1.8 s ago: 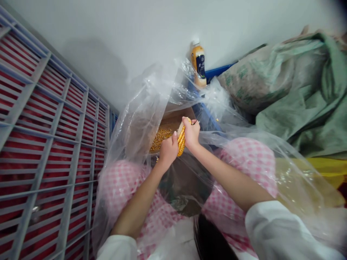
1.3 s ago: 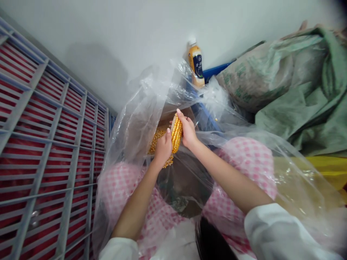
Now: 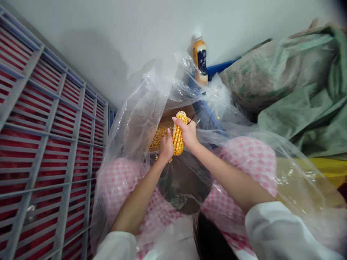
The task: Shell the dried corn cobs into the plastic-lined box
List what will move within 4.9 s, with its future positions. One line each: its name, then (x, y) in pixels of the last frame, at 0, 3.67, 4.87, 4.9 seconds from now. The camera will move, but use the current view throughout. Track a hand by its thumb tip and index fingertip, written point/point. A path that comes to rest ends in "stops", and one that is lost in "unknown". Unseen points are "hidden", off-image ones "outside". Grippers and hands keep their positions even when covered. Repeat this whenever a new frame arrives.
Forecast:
dried yellow corn cob: (179, 134) (161, 138) stops
small green-handled screwdriver: (191, 119) hidden (179, 130) (181, 130)
left hand: (169, 129)/(178, 139) (145, 129)/(156, 124) (143, 131)/(150, 122) (143, 131)/(150, 122)
right hand: (175, 119)/(178, 123) (158, 142)/(165, 144) (175, 130)/(173, 135) (176, 131)/(173, 135)

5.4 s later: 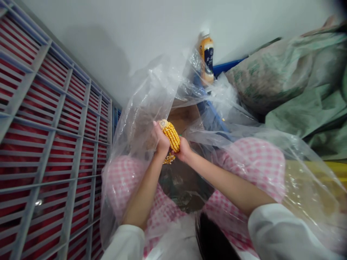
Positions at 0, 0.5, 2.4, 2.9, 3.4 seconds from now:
left hand: (153, 121)/(166, 126) (154, 121)/(168, 129) (152, 123)/(164, 124) (160, 124)/(171, 130) (167, 125)/(178, 129)
right hand: (175, 137)/(172, 139) (175, 142)/(171, 143) (178, 137)/(171, 139) (179, 142)/(174, 144) (182, 136)/(177, 136)

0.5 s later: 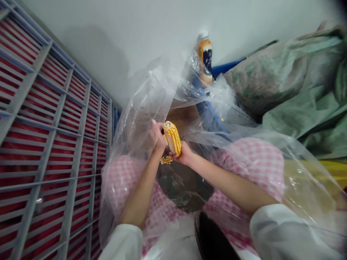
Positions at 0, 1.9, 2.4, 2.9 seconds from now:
dried yellow corn cob: (172, 139) (170, 138) (174, 141) (177, 133)
left hand: (154, 121)/(168, 129) (152, 123)/(164, 124) (160, 124)/(171, 130) (167, 125)/(178, 129)
right hand: (175, 142)/(171, 143) (178, 137)/(171, 139) (178, 142)/(174, 144) (182, 137)/(177, 136)

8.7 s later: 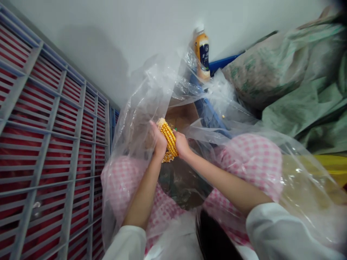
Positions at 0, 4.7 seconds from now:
dried yellow corn cob: (168, 137) (180, 136)
right hand: (173, 129)/(170, 137) (192, 119)/(185, 121)

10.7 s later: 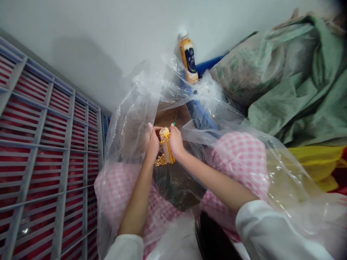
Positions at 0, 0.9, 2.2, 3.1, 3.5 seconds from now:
dried yellow corn cob: (166, 145) (171, 148) (178, 148) (185, 136) (184, 136)
small green-handled screwdriver: (174, 123) (177, 126) (183, 122) (195, 114) (196, 114)
left hand: (151, 124)/(165, 132) (168, 132)/(170, 136) (178, 131)/(177, 135) (178, 135)/(183, 134) (184, 140)/(185, 142)
right hand: (173, 124)/(169, 132) (174, 125)/(171, 133) (181, 120)/(176, 127) (192, 113)/(184, 119) (191, 116)/(185, 117)

